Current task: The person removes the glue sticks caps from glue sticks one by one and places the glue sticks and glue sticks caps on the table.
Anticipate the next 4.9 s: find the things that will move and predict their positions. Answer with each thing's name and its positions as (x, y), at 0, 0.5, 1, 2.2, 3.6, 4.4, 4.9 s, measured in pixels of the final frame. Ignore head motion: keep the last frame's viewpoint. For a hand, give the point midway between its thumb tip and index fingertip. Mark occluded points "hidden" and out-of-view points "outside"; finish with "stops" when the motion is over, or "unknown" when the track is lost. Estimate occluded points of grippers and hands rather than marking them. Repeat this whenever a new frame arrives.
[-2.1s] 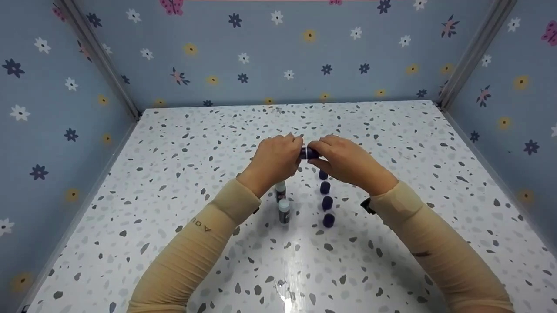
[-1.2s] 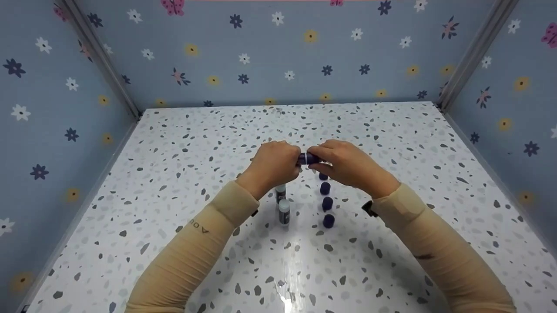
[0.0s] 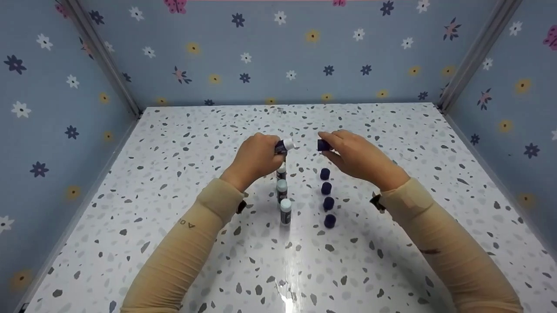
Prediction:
purple and white glue stick: (281, 147) (275, 141) (269, 135) (263, 130) (271, 128) (276, 139) (278, 145)
dark purple glue stick cap: (323, 145) (324, 141) (324, 139) (324, 155) (324, 161) stops
left hand: (270, 151) (270, 143) (268, 138) (261, 131) (269, 128) (274, 136) (275, 143)
right hand: (314, 141) (317, 140) (316, 137) (316, 154) (318, 160) stops

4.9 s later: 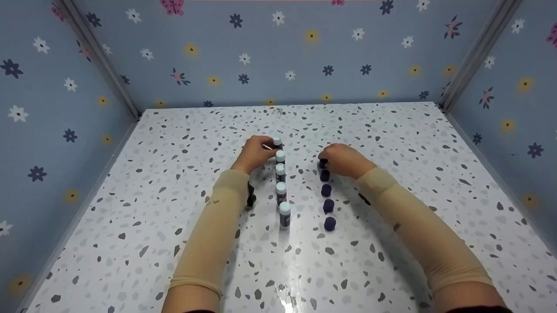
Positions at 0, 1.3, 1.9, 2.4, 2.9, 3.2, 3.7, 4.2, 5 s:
purple and white glue stick: (350, 167) (350, 167) (350, 167) (350, 167) (350, 167) (350, 166) (350, 165) (351, 159) (332, 146)
left hand: (274, 145) (274, 149) (262, 146) (255, 141) (254, 145) (253, 148) (253, 149) (255, 143) (276, 139)
right hand: (320, 161) (318, 161) (324, 150) (335, 151) (346, 160) (349, 165) (352, 170) (352, 162) (336, 149)

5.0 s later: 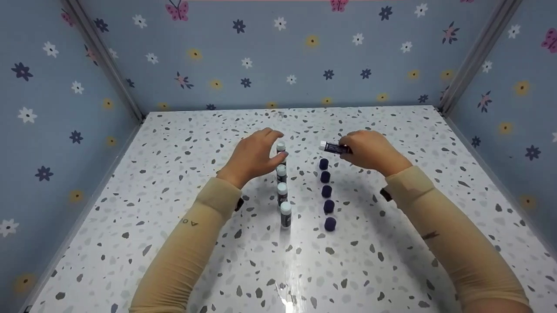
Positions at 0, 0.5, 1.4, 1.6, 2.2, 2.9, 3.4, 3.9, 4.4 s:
purple and white glue stick: (332, 148) (318, 147) (303, 154) (302, 154) (299, 153) stops
left hand: (278, 141) (293, 143) (294, 150) (289, 151) (284, 151) (287, 149) (286, 152) (286, 154) (286, 157)
right hand: (337, 151) (324, 148) (311, 152) (309, 153) (308, 154) (308, 154) (305, 155) stops

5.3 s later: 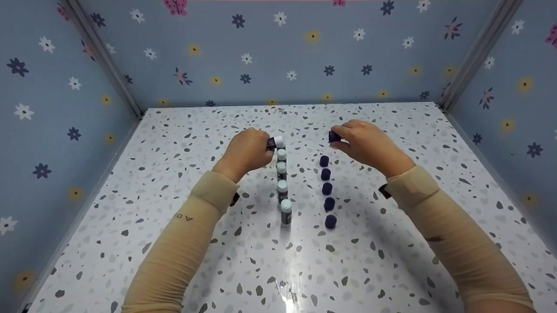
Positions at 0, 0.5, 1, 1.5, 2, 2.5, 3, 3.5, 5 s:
purple and white glue stick: (272, 143) (269, 142) (269, 143) (268, 140) (265, 136) (264, 134) (261, 132) (258, 129) (259, 123)
dark purple glue stick cap: (334, 136) (332, 130) (332, 130) (327, 133) (324, 136) (323, 142) (324, 146) stops
left hand: (259, 147) (259, 147) (260, 146) (264, 141) (265, 137) (265, 135) (264, 133) (258, 129) (259, 117)
right hand: (325, 136) (324, 127) (324, 130) (320, 134) (317, 135) (316, 141) (318, 143) (317, 146) (318, 139)

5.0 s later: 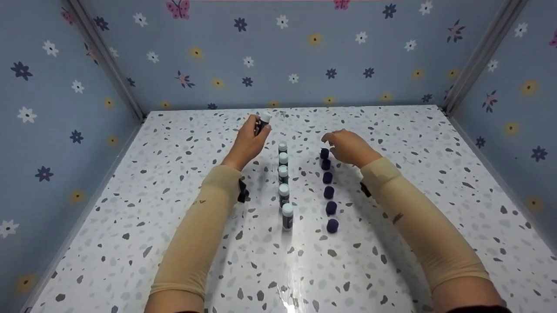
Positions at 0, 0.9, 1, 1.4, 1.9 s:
purple and white glue stick: (261, 126) (267, 134) (268, 135) (275, 138) (278, 141)
left hand: (261, 121) (267, 128) (268, 129) (274, 134) (274, 138)

